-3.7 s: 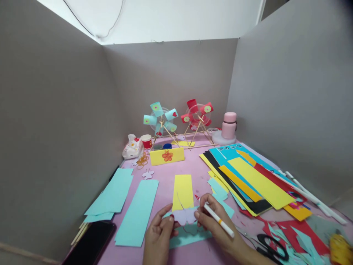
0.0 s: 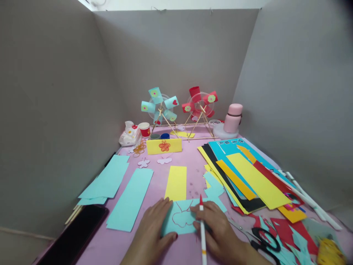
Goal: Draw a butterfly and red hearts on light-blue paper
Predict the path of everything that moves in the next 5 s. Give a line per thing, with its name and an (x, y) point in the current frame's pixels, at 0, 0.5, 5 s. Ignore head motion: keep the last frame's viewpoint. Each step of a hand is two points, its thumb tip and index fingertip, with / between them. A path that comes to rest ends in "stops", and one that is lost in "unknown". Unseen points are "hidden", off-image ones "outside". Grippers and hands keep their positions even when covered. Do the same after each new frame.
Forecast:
light-blue paper with butterfly outline: (183, 217) (183, 217) (182, 203)
red marker with white barrel: (202, 231) (205, 215) (211, 215)
left hand: (170, 234)/(172, 202) (170, 225)/(166, 202) unknown
right hand: (201, 221)/(193, 216) (202, 212)/(198, 202) (208, 205)/(202, 202)

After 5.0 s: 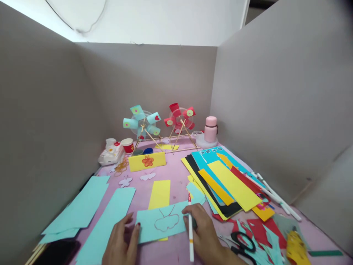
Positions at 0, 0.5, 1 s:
red marker with white barrel: (191, 230) (184, 237) (182, 241)
right hand: (188, 219)/(182, 217) (185, 232)/(176, 226) (185, 234)/(176, 224)

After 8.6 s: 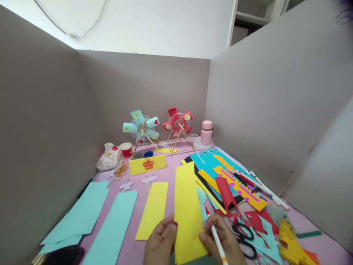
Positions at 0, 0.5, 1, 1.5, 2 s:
red marker with white barrel: (219, 246) (216, 245) (214, 245) (209, 240) (202, 233)
short yellow paper strip: (153, 210) (153, 210) (156, 210) (153, 207) (154, 225)
long yellow paper strip: (188, 213) (189, 219) (191, 229) (189, 229) (180, 216)
left hand: (180, 223)/(178, 216) (180, 228)/(186, 234) (151, 224)/(148, 216) (143, 213)/(142, 217) (152, 229)/(150, 232)

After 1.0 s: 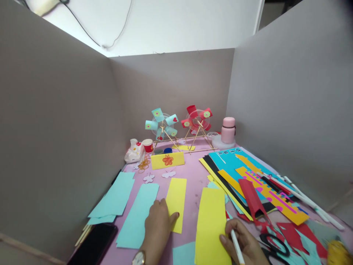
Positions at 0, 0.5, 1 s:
red marker with white barrel: (237, 247) (231, 241) (226, 233)
short yellow paper strip: (176, 202) (173, 199) (176, 216)
long yellow paper strip: (211, 227) (210, 226) (201, 212)
left hand: (171, 215)/(167, 207) (163, 203)/(163, 207) (173, 220)/(171, 222)
right hand: (220, 232)/(226, 238) (221, 229)/(224, 233) (211, 216)/(215, 217)

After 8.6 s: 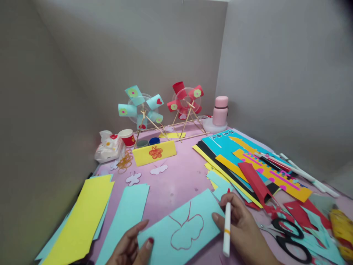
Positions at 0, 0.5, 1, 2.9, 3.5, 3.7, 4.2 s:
red marker with white barrel: (227, 226) (227, 228) (224, 242) (222, 220) (217, 223) (218, 222) (221, 222)
right hand: (213, 214)/(223, 211) (219, 219)/(220, 216) (210, 230)/(202, 225) (199, 214)/(201, 226) (198, 218)/(198, 231) (198, 217)/(200, 230) (197, 215)/(201, 229)

